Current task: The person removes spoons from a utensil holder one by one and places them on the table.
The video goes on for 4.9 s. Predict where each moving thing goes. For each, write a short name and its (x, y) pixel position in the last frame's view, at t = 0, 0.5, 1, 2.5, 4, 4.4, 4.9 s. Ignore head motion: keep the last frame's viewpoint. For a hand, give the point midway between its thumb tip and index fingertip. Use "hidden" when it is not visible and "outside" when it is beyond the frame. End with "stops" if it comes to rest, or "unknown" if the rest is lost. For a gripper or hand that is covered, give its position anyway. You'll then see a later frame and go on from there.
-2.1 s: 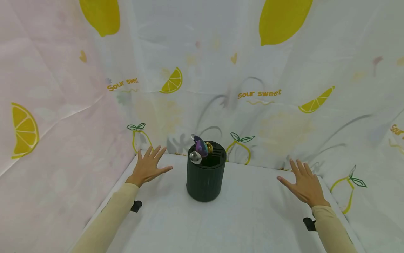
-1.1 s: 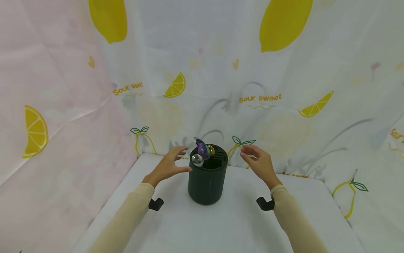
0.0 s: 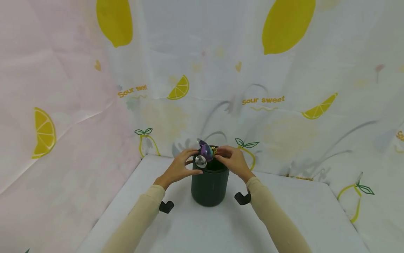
gold spoon: (213, 151) (215, 151) (219, 142) (246, 160) (239, 196) (238, 199) (237, 201)
right hand: (211, 154) (212, 153) (220, 140) (252, 142) (241, 178) (240, 182) (239, 185)

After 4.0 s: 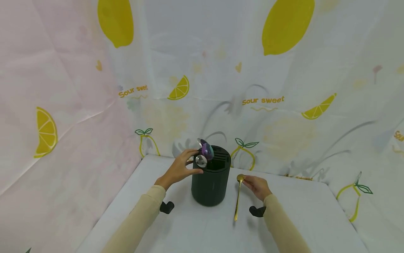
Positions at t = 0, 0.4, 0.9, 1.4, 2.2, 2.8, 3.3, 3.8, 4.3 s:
gold spoon: (239, 195) (238, 198) (238, 201) (237, 203) stops
right hand: (241, 178) (240, 181) (239, 185) (238, 188) (253, 193) (262, 194) (255, 176) (242, 166) (228, 157)

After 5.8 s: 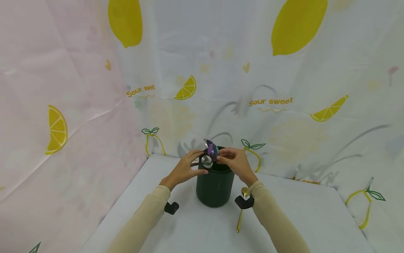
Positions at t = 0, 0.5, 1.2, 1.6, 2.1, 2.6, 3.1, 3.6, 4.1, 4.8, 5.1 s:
iridescent spoon with ornate handle: (213, 153) (214, 152) (225, 142) (233, 139) (246, 147) (253, 162) (254, 179) (254, 193) (254, 202) (254, 206) (253, 206)
right hand: (214, 156) (214, 156) (228, 135) (237, 130) (251, 137) (256, 150) (257, 166) (257, 181) (256, 188) (256, 194) (256, 196)

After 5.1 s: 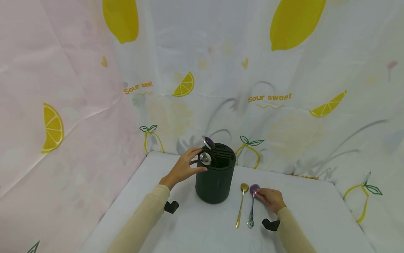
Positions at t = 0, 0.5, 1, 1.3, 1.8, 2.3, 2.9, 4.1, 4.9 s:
right hand: (255, 192) (255, 193) (261, 194) (264, 194) (263, 183) (260, 169) (247, 153) (218, 146) (213, 147)

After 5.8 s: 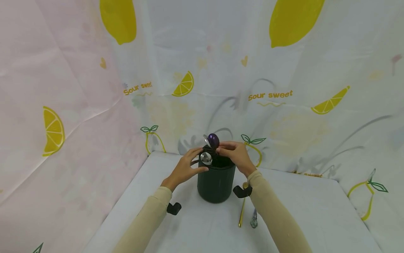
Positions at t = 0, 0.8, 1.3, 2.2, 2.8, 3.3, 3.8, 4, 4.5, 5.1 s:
dark purple spoon: (213, 142) (218, 139) (221, 137) (232, 130) (244, 135) (256, 149) (264, 162) (267, 168) (272, 183) (271, 194)
right hand: (214, 147) (216, 145) (219, 141) (231, 127) (244, 127) (256, 141) (263, 152) (267, 158) (272, 172) (271, 182)

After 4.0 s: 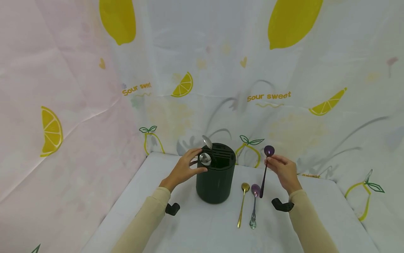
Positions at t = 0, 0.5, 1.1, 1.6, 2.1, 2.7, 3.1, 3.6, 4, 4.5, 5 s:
dark purple spoon: (266, 169) (270, 184) (270, 195) (268, 200) stops
right hand: (266, 159) (270, 173) (270, 183) (267, 188) (265, 192) (265, 194) (266, 195) (269, 194) (269, 185) (261, 173) (243, 160)

